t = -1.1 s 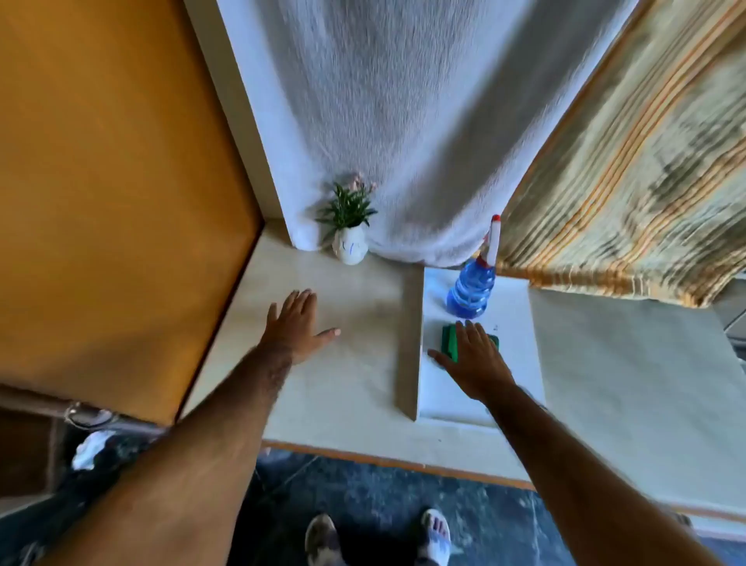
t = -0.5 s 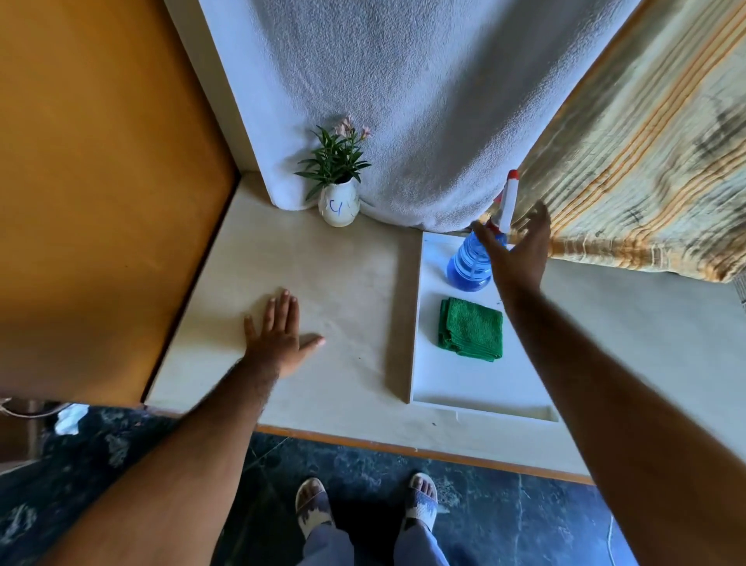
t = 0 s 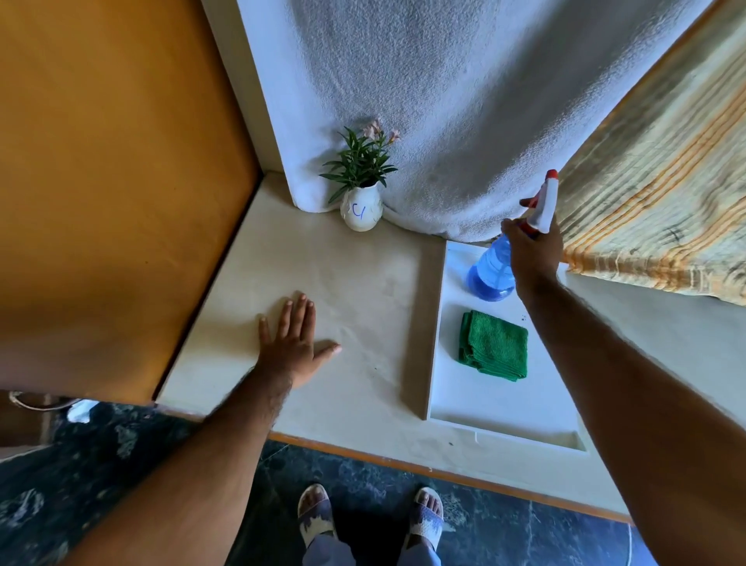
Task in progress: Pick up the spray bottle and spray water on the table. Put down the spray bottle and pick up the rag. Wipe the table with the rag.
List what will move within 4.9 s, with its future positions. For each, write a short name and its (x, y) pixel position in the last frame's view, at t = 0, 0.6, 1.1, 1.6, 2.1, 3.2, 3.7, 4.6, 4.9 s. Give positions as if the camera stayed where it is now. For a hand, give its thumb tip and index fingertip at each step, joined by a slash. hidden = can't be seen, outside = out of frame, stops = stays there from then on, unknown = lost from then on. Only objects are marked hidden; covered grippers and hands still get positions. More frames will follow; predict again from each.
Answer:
blue spray bottle: (506, 257) (392, 302) (388, 291) (411, 274) (502, 240) (513, 254) stops
folded green rag: (494, 345) (494, 345) (494, 345) (494, 345) (494, 345) (489, 341) (475, 324) (335, 236) (336, 219)
right hand: (507, 225)/(519, 208) (347, 242)/(365, 247) (351, 232)/(369, 246) (406, 224)/(406, 226) (518, 194)/(525, 175) (464, 373)/(493, 330) (495, 355)/(486, 316) (360, 245)/(341, 234) (356, 233)/(338, 221)

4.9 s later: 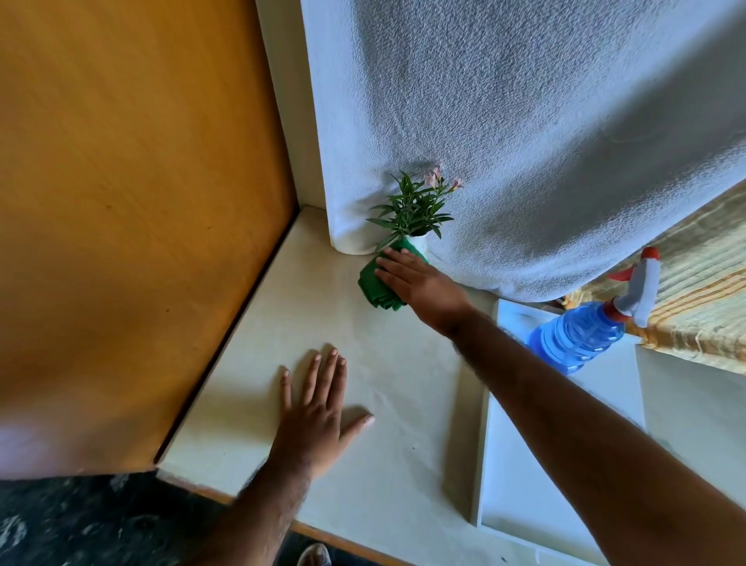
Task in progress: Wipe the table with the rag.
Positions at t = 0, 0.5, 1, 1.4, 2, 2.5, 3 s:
folded green rag: (388, 277) (387, 293) (398, 295) (385, 286) (387, 285) (402, 308) (557, 436)
right hand: (401, 285)/(382, 271) (412, 299)/(384, 282) (416, 306)/(397, 287) (405, 290)/(383, 277) (409, 289)/(386, 275) (426, 314)/(399, 287) (564, 451)/(541, 402)

